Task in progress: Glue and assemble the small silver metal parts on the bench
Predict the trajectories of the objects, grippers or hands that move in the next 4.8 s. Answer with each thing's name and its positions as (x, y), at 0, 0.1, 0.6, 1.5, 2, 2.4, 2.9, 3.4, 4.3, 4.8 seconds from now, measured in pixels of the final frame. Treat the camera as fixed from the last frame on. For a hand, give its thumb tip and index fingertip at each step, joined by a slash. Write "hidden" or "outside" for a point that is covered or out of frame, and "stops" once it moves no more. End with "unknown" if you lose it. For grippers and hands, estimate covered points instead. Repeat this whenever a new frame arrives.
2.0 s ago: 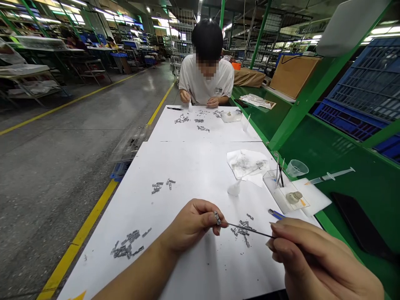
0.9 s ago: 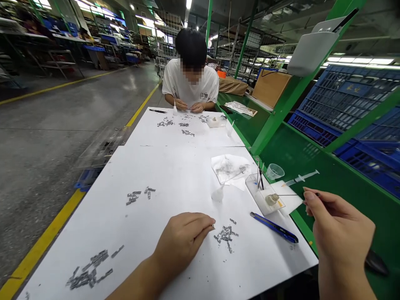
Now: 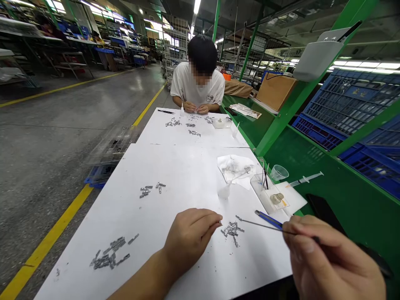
thin metal glue applicator: (279, 230) (264, 234) (244, 231) (302, 192) (283, 195) (268, 202) (212, 225) (212, 223) (299, 189) (284, 194)
small silver metal part: (221, 223) (221, 223) (221, 225) (210, 209) (187, 200) (186, 197) (188, 202) (189, 203) (193, 202) (194, 199)
left hand: (218, 223)/(224, 222) (218, 224)/(224, 222) (218, 226)/(225, 225) (210, 206)/(214, 212) (188, 195)/(192, 203) (186, 194)/(190, 198) (189, 197)/(193, 202) (191, 198)/(198, 201) (192, 197)/(198, 201) (194, 196)/(200, 198)
right hand: (293, 234)/(293, 229) (275, 239)/(276, 234) (252, 233)/(251, 229) (312, 189)/(315, 188) (286, 194)/(288, 195) unknown

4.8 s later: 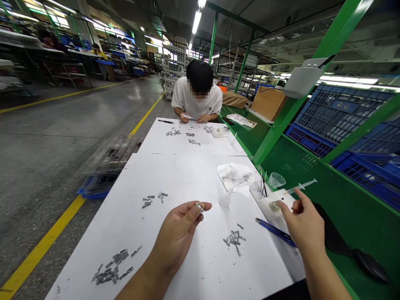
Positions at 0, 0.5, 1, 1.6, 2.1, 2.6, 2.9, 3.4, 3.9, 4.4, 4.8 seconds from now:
small silver metal part: (199, 208) (199, 203) (206, 207) stops
left hand: (200, 204)/(205, 206) (200, 202)/(203, 199) (205, 206)/(208, 205) (205, 208)/(208, 206) (202, 212)/(206, 198) (203, 209)/(209, 206) (202, 210)/(209, 208) (203, 210)/(209, 207) (202, 208)/(206, 206) (204, 212)/(209, 206) (203, 212)/(207, 205)
right hand: (280, 202)/(290, 192) (205, 211)/(206, 211) (207, 212)/(208, 205) (207, 214)/(208, 210) (214, 211)/(212, 209) (212, 210)/(209, 207) (211, 210)/(207, 208) (212, 209)/(207, 208) (213, 211)/(213, 208) (213, 211)/(208, 207) (214, 210)/(211, 206)

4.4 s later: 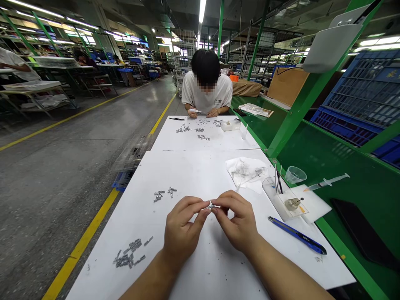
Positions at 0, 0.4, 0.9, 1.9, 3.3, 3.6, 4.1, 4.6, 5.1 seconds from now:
left hand: (206, 209)/(211, 204) (205, 209)/(209, 202) (205, 209)/(210, 205) (204, 208)/(211, 208) (205, 208)/(209, 205) (206, 208)/(209, 206) (206, 209)/(210, 209) (205, 207)/(210, 205) (155, 210)/(156, 213)
right hand: (216, 209)/(209, 205) (217, 208)/(212, 204) (216, 209)/(212, 204) (213, 209)/(212, 211) (214, 207)/(210, 205) (215, 208)/(211, 208) (214, 208)/(210, 208) (214, 206)/(210, 199) (199, 238)/(191, 238)

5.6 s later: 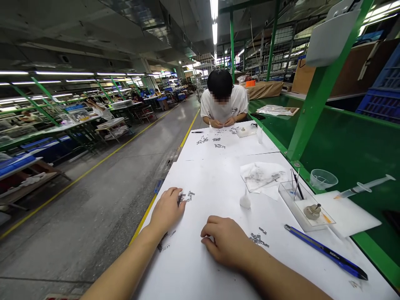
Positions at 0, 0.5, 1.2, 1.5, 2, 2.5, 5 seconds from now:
left hand: (184, 200)/(183, 191) (183, 201)/(183, 189) (180, 198)/(182, 192) (192, 192)/(185, 193) (194, 193)/(192, 194) (198, 197)/(195, 196) outside/(227, 298)
right hand: (208, 240)/(203, 242) (208, 242)/(203, 244) (208, 245)/(203, 248) (208, 246)/(202, 247) (207, 246)/(202, 247) (207, 244)/(201, 247) (220, 284)/(217, 280)

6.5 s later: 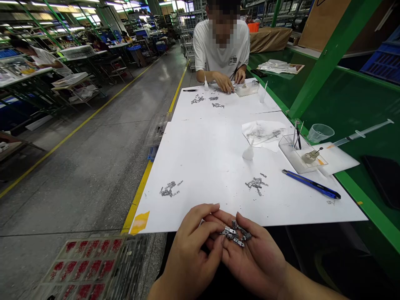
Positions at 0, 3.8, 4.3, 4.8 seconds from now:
small bunch of silver metal parts: (236, 234) hidden (222, 108) (222, 108)

